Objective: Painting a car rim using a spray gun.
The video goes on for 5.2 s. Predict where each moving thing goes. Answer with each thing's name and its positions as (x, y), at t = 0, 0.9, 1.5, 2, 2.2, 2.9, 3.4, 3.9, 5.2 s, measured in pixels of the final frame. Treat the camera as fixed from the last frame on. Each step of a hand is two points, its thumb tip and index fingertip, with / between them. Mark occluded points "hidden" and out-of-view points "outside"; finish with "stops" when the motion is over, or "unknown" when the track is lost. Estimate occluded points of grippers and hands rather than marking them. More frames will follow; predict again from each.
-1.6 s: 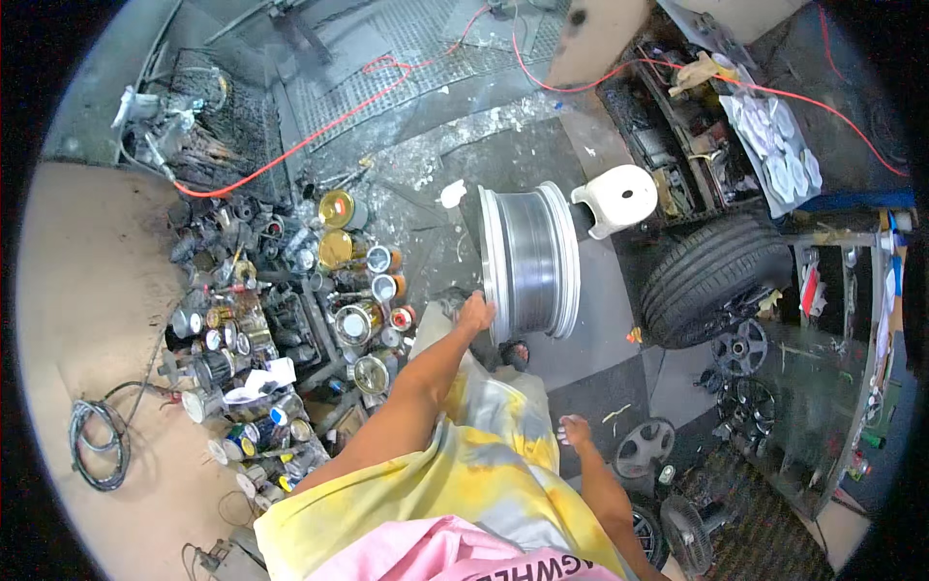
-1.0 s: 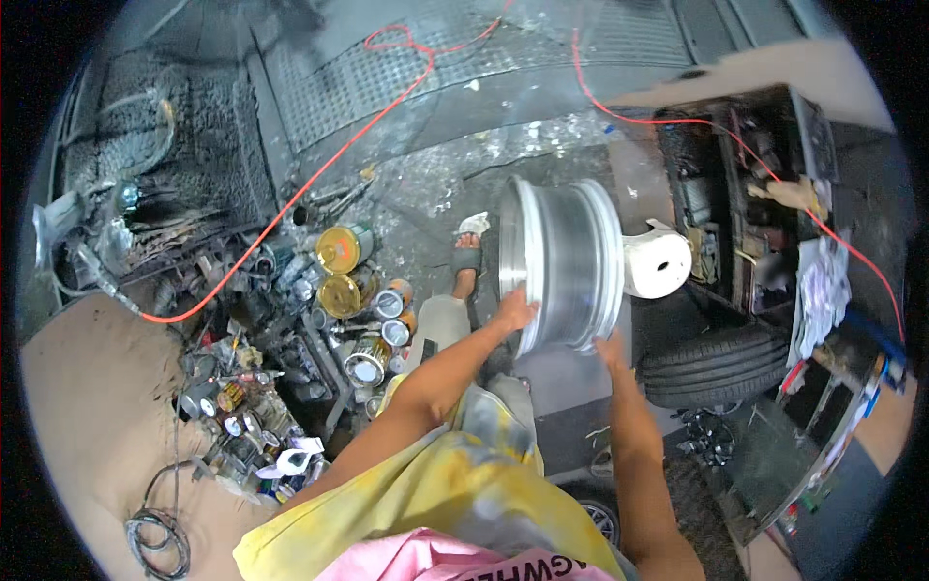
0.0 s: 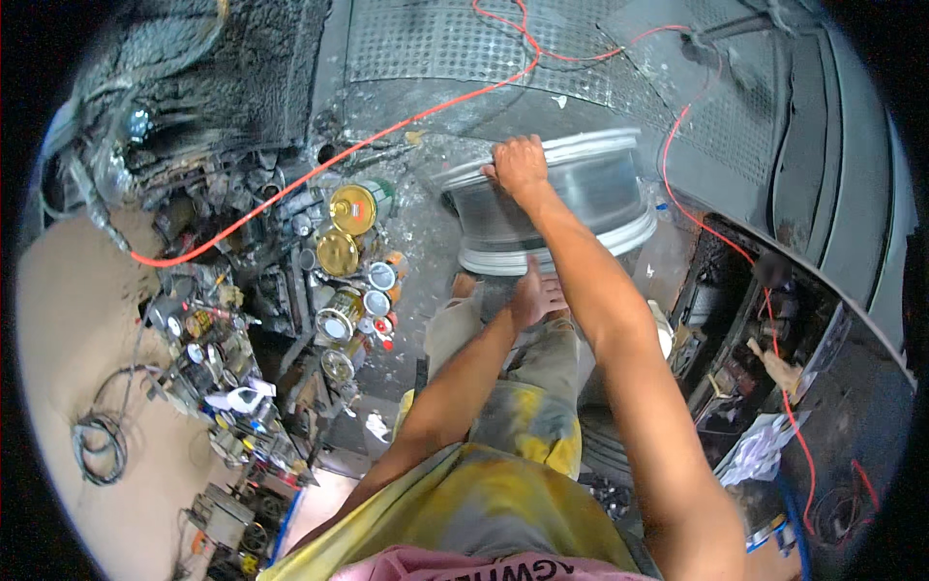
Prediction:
silver car rim: (552, 200) (594, 193) (592, 143) (584, 94) (591, 90) (597, 120) (593, 116) stops
spray gun with paper-covered cup: (76, 171) (76, 171) (76, 171) (76, 171) (71, 145) hidden hidden hidden (763, 467)
red air hose: (341, 155) (341, 155) (341, 155) (341, 155) (341, 164) (368, 147) outside (571, 286) (636, 292)
left hand: (521, 254)/(557, 269) (535, 215)/(512, 224) (471, 126)/(463, 125) (123, 208)/(132, 226) (114, 202)/(132, 208) (173, 33)/(169, 50) (751, 84)/(725, 32) (627, 199)/(602, 180) (660, 310)/(651, 304)
right hand: (482, 166)/(496, 155) (644, 247)/(652, 243) (651, 166)/(667, 151) (583, 147)/(592, 155) (560, 110)/(579, 120) (568, 170)/(584, 172) unknown

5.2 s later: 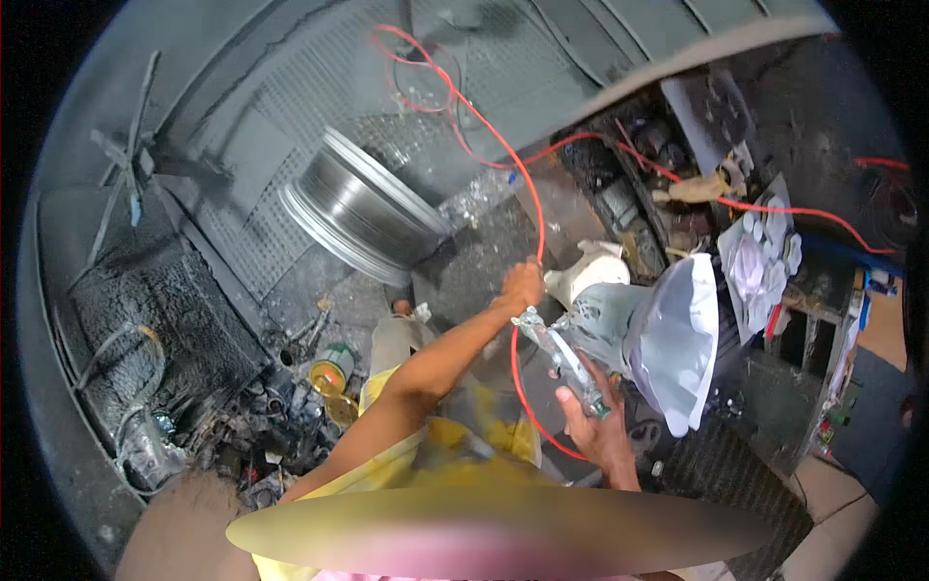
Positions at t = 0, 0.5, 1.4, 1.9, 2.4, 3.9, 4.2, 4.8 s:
silver car rim: (363, 206) (363, 206) (351, 208) (364, 235) (366, 233) (435, 220) stops
spray gun with paper-covered cup: (588, 352) (611, 340) (490, 212) (476, 225) (469, 221) (443, 274) (455, 267) (460, 236)
red air hose: (539, 259) (566, 333) (479, 265) (456, 267) (455, 274) (497, 186) (481, 328) (461, 265)
left hand: (536, 266)/(530, 267) (558, 362)/(560, 354) (434, 237)/(425, 235) (409, 280)/(395, 274) (441, 284)/(428, 286) (437, 283)/(444, 264) (447, 271)/(448, 250) (469, 238)/(467, 230)
right hand: (558, 396)/(570, 358) (597, 381)/(602, 357) (503, 231)/(496, 208) (482, 246)/(475, 223) (472, 237)/(469, 218) (518, 257)/(528, 254) (523, 306)/(529, 305) (534, 285)/(535, 291)

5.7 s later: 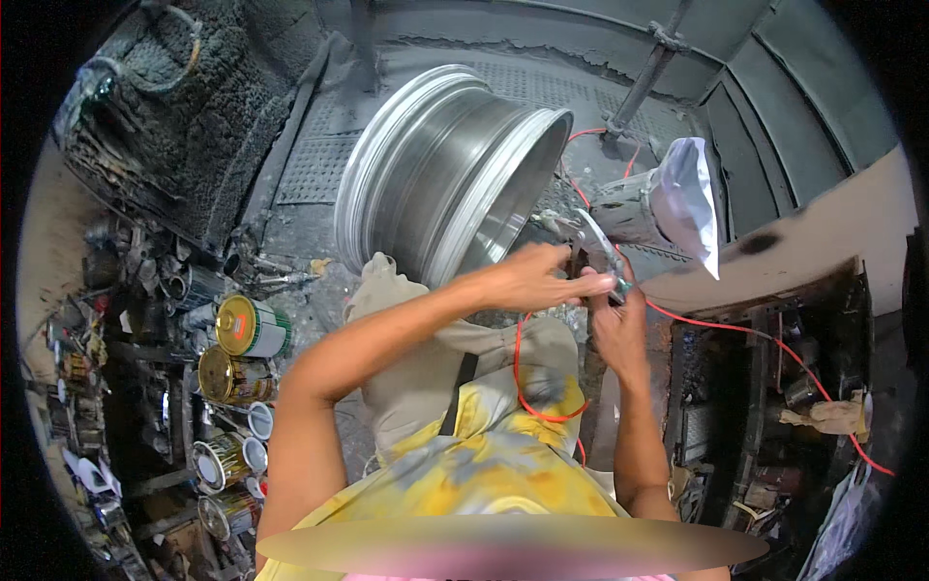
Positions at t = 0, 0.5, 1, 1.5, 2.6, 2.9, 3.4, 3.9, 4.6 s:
silver car rim: (450, 174) (452, 181) (423, 175) (425, 172) (441, 152) stops
spray gun with paper-covered cup: (607, 240) (637, 221) (554, 163) (459, 216) (584, 135) (596, 123) (575, 189) (549, 211) (589, 181)
red air hose: (518, 370) (535, 353) (527, 349) (521, 347) (534, 302) (529, 314) (526, 351) stops
left hand: (597, 282)/(586, 262) (499, 189)/(504, 144) (402, 104)/(399, 83) (416, 60)/(416, 54) (471, 38)/(465, 53) (458, 41)/(455, 54) (440, 41)/(434, 56) (442, 40)/(442, 49) (447, 42)/(452, 44)
right hand: (588, 279)/(604, 249) (621, 253)/(620, 226) (543, 174)/(543, 170) (455, 232)/(452, 226) (570, 149)/(572, 139) (577, 134)/(581, 129) (562, 205)/(565, 209) (536, 228)/(535, 222) (575, 188)/(575, 191)

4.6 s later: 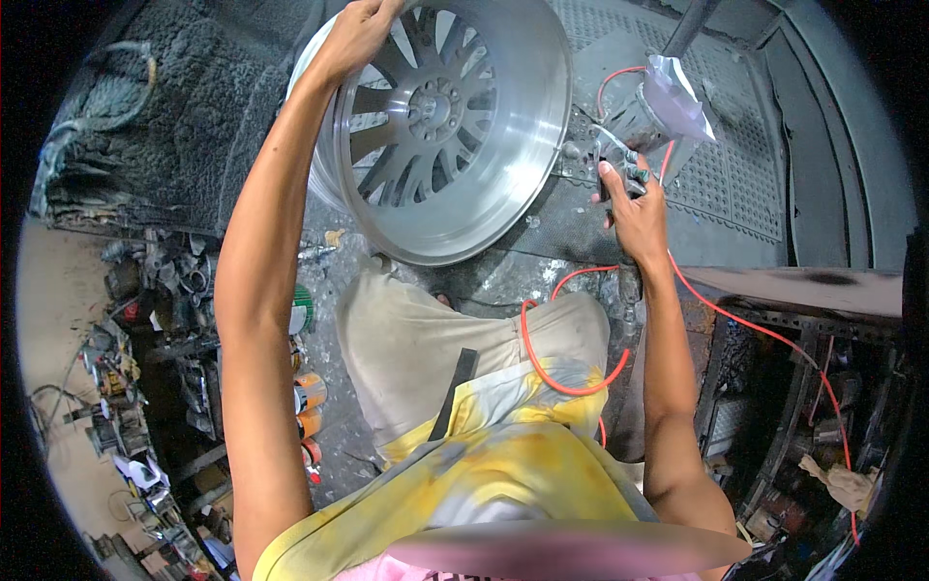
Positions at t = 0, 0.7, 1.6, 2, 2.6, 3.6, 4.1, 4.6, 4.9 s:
silver car rim: (438, 123) (434, 124) (444, 127) (451, 128) (454, 132) (451, 135) (458, 132) (454, 137) (451, 141)
spray gun with paper-covered cup: (624, 153) (621, 106) (594, 173) (560, 195) (622, 175) (675, 146) (623, 223) (629, 208) (684, 187)
red air hose: (531, 356) (521, 352) (536, 360) (522, 368) (544, 367) (539, 352) (546, 372) (549, 365) (539, 353)
left hand: outside (399, 1)/(407, 8) outside/(428, 10) outside/(436, 6) outside/(455, 0) outside/(455, 2) outside/(453, 0) outside/(454, 7) (516, 11)/(508, 21)
right hand: (604, 163)/(606, 163) (603, 121)/(604, 120) (574, 193)/(579, 193) (546, 225)/(547, 213) (604, 193)/(610, 189) (650, 161)/(661, 152) (601, 256)/(599, 246) (610, 234)/(617, 223) (663, 209)/(672, 197)

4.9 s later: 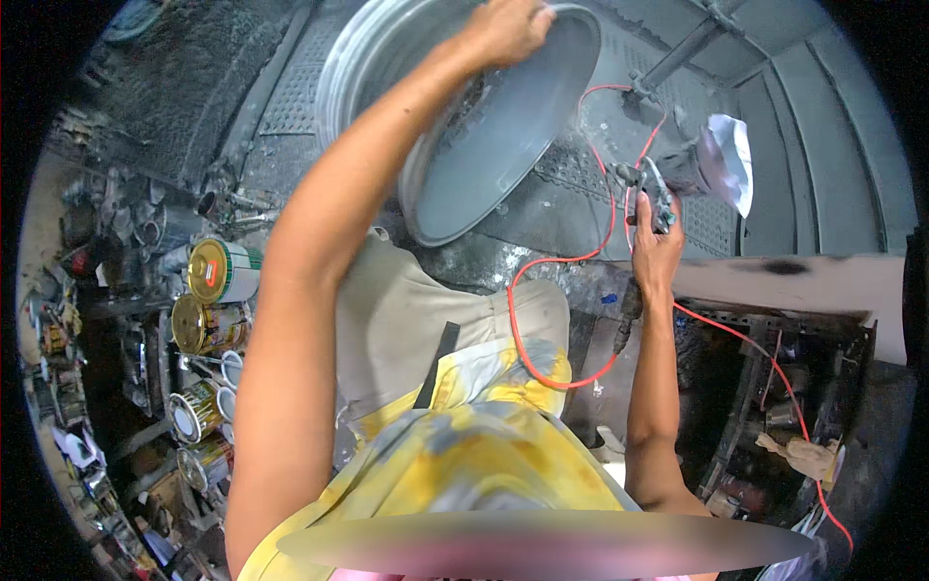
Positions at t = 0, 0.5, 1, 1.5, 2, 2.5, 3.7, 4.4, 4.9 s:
silver car rim: (457, 109) (471, 115) (471, 96) (466, 106) (453, 117) (411, 128) (417, 123) (421, 124) (410, 124)
spray gun with paper-covered cup: (662, 182) (596, 251) (632, 219) (640, 242) (621, 248) (576, 178) (567, 164) (591, 190) (517, 203)
red air hose: (514, 322) (512, 367) (500, 342) (502, 316) (517, 329) (485, 331) (483, 321) (478, 345) (477, 355)
left hand: (552, 9)/(537, 16) (608, 63)/(592, 58) (346, 132)/(361, 142) (349, 140)/(352, 168) (398, 9)/(362, 26) outside/(321, 11) stops
right hand: (642, 197)/(649, 190) (584, 266)/(584, 257) (611, 228)/(624, 219) (621, 253)/(632, 240) (611, 259)/(614, 248) (562, 190)/(572, 182) (548, 180)/(550, 161) (568, 206)/(582, 188) (500, 233)/(511, 207)

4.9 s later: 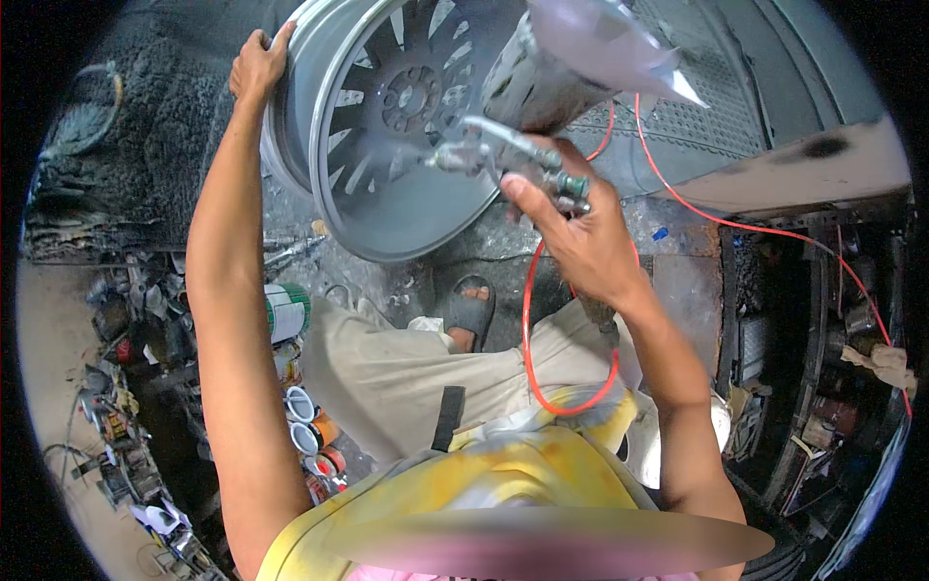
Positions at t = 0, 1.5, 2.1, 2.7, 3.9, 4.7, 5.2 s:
silver car rim: (399, 116) (412, 123) (422, 119) (436, 119) (425, 112) (391, 116) (383, 125)
spray gun with paper-covered cup: (520, 148) (627, 111) (601, 168) (622, 172) (764, 235) (698, 153) (530, 221)
red air hose: (525, 327) (521, 309) (534, 332) (536, 332) (452, 311) (599, 321) (525, 345)
left hand: (293, 25)/(269, 50) (295, 23)/(266, 38) (310, 19)/(281, 33) (342, 13)/(308, 28) (311, 194)/(325, 217) (274, 25)/(256, 39) (275, 19)/(268, 31)
right hand: (510, 185)/(516, 156) (609, 135)/(625, 123) (590, 188)/(593, 185) (607, 198)/(613, 186) (757, 268)/(742, 241) (693, 180)/(697, 169) (532, 245)/(535, 226)

